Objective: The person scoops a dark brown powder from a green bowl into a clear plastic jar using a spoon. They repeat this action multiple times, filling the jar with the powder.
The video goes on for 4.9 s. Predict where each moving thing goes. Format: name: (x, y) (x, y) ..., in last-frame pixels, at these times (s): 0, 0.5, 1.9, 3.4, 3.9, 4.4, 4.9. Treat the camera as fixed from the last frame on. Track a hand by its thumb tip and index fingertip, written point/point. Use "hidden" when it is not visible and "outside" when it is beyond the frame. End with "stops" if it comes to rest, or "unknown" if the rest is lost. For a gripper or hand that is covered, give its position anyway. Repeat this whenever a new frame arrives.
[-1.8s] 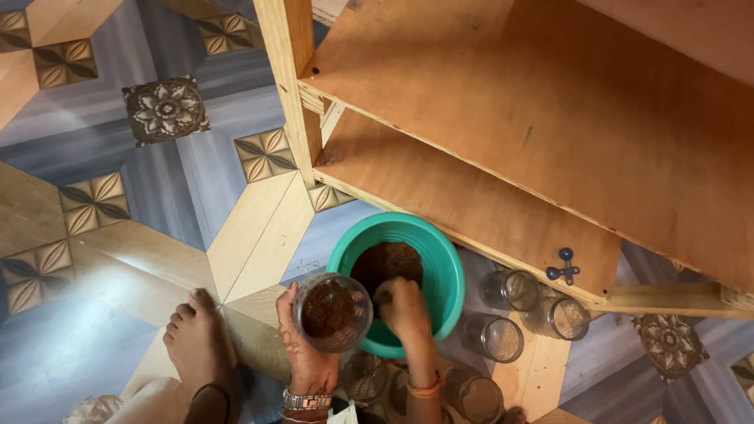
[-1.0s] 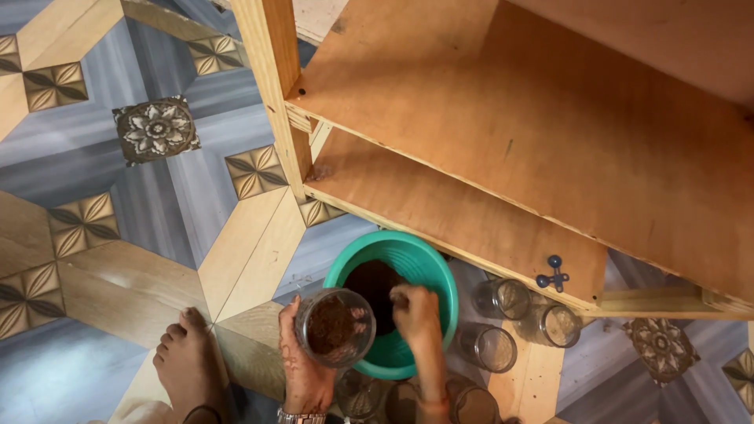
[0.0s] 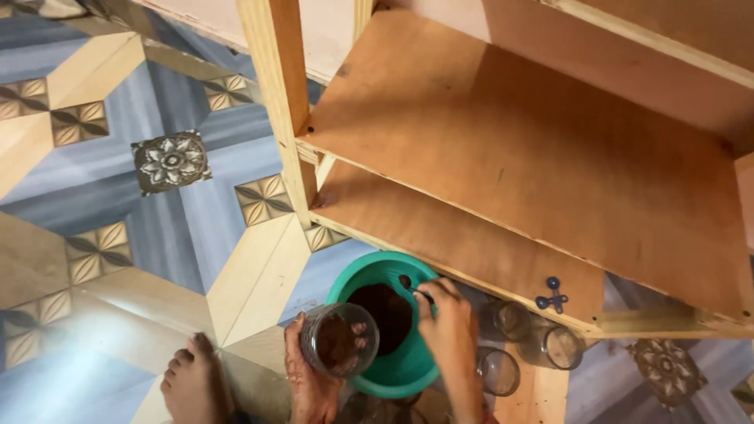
clear plastic jar with brown powder: (339, 339) (309, 339) (333, 337) (336, 334) (335, 332) (332, 332) (329, 333)
small black spoon: (415, 290) (403, 306) (403, 292) hidden hidden (416, 322) (413, 323)
left hand: (295, 320)/(337, 312) (276, 337)/(317, 316) (296, 334)/(331, 320) (301, 328)/(341, 313) (303, 326)/(346, 313) (299, 331)/(346, 313) (299, 333)/(346, 318)
right hand: (416, 295)/(418, 289) (425, 322)/(418, 304) (425, 304)/(420, 297) (409, 325)/(411, 316) (405, 307)/(406, 301) (422, 325)/(429, 323) (412, 310)/(414, 310)

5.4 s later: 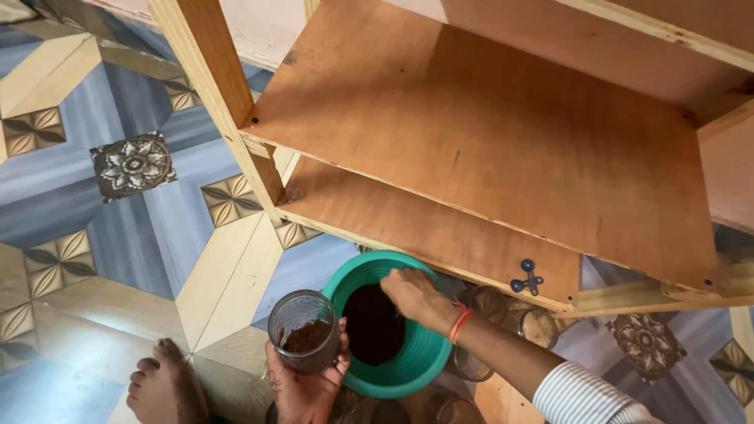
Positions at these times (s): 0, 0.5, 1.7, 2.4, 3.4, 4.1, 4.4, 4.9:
right hand: (392, 294)/(396, 297) (389, 304)/(388, 309) (397, 310)/(394, 310) (398, 320)/(390, 315) (393, 315)/(389, 314) (400, 321)/(397, 319) (388, 307)/(384, 310) (389, 319)/(394, 319)

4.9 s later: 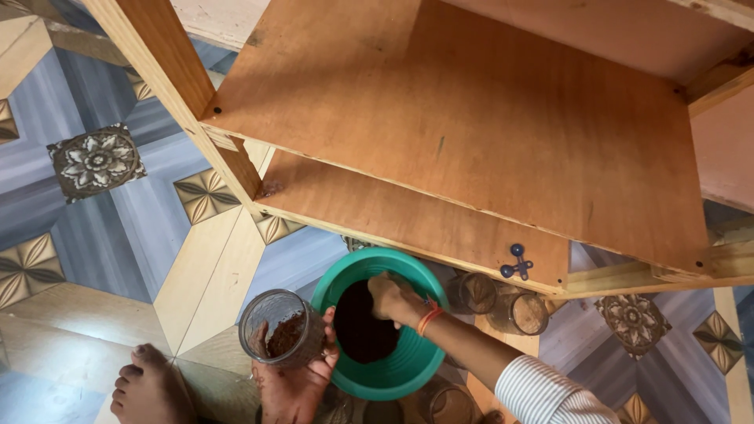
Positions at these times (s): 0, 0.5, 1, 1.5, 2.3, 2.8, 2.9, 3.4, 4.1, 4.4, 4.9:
small black spoon: hidden hidden hidden hidden hidden hidden hidden (391, 312) (404, 343) (387, 339) (356, 378)
left hand: (266, 323)/(309, 308) (267, 321)/(310, 307) (267, 320)/(311, 305) (269, 325)/(311, 311) (269, 325)/(311, 311) (270, 323)/(311, 309) (270, 323)/(312, 308) (268, 324)/(311, 308) (266, 324)/(307, 307) (251, 328)/(302, 307) (254, 333)/(294, 304)
right hand: (381, 308)/(387, 308) (377, 305)/(386, 308) (384, 297)/(382, 296) (390, 301)/(388, 298) (385, 305)/(385, 302) (387, 310)/(390, 306) (388, 308)/(388, 302) (404, 316)/(391, 311) (436, 352)/(423, 343) (406, 341)/(392, 334) (376, 377)/(364, 375)

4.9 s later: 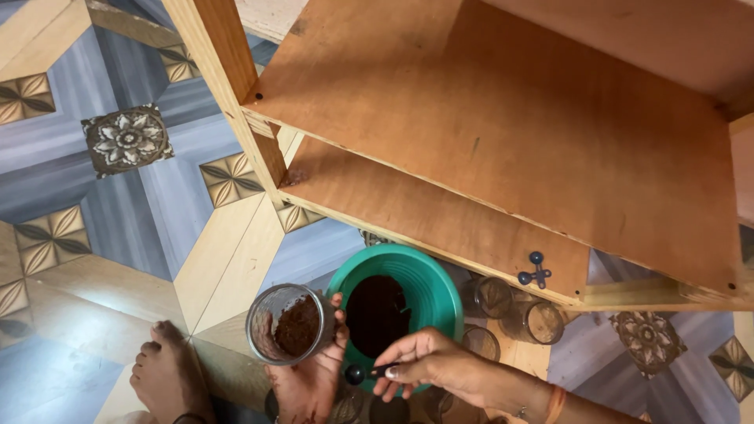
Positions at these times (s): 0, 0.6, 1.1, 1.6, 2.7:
clear plastic jar with brown powder: (290, 324) (301, 322) (303, 321) stops
small black spoon: (370, 372) (365, 374) (366, 372) (388, 319) (395, 310)
right hand: (390, 373)/(377, 370) (376, 376)/(370, 375) (377, 373)/(373, 375) (394, 323)/(388, 321) (392, 316)/(390, 309)

